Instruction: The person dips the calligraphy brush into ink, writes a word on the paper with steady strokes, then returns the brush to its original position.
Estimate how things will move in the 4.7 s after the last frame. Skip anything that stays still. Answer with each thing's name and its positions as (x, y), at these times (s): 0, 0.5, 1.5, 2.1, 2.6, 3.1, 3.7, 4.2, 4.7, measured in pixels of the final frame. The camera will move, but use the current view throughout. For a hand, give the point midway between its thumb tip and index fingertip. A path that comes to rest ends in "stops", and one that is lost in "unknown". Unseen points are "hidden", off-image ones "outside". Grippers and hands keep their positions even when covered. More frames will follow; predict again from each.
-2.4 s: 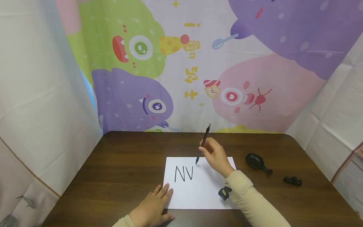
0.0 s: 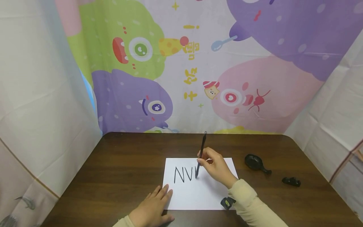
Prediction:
dark calligraphy brush: (201, 155) (201, 156) (208, 148) (209, 147) (207, 149) (206, 151) (206, 153) (206, 156) (206, 157)
right hand: (195, 156) (196, 157) (202, 150) (203, 148) (201, 150) (200, 152) (200, 154) (200, 156) (200, 158)

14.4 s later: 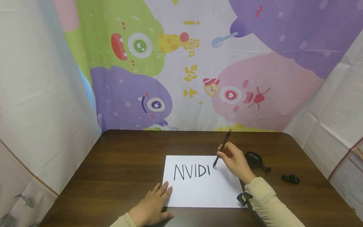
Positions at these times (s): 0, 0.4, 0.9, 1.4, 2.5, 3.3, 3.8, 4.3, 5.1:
dark calligraphy brush: (222, 148) (221, 150) (220, 152) (220, 151) (226, 144) (227, 147) (228, 149) (230, 152) (234, 147)
right hand: (215, 150) (213, 152) (213, 154) (213, 153) (219, 145) (219, 148) (221, 152) (222, 154) (225, 150)

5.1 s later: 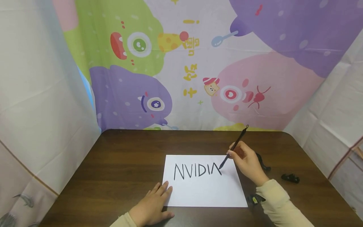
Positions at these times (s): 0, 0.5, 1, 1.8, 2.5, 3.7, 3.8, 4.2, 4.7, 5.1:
dark calligraphy brush: (234, 147) (228, 147) (226, 148) (227, 149) (229, 148) (242, 137) (243, 136) (259, 131) (277, 133) (284, 141)
right hand: (225, 150) (219, 149) (218, 150) (220, 150) (221, 150) (233, 138) (235, 137) (250, 133) (268, 134) (276, 137)

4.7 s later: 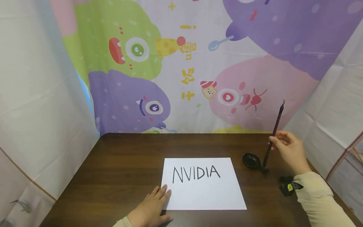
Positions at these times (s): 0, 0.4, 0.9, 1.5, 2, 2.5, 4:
dark calligraphy brush: (274, 135) (282, 143) (284, 150) (283, 158) (282, 161) (281, 162) (283, 167)
right hand: (265, 136) (273, 139) (277, 143) (276, 150) (275, 154) (275, 155) (276, 160)

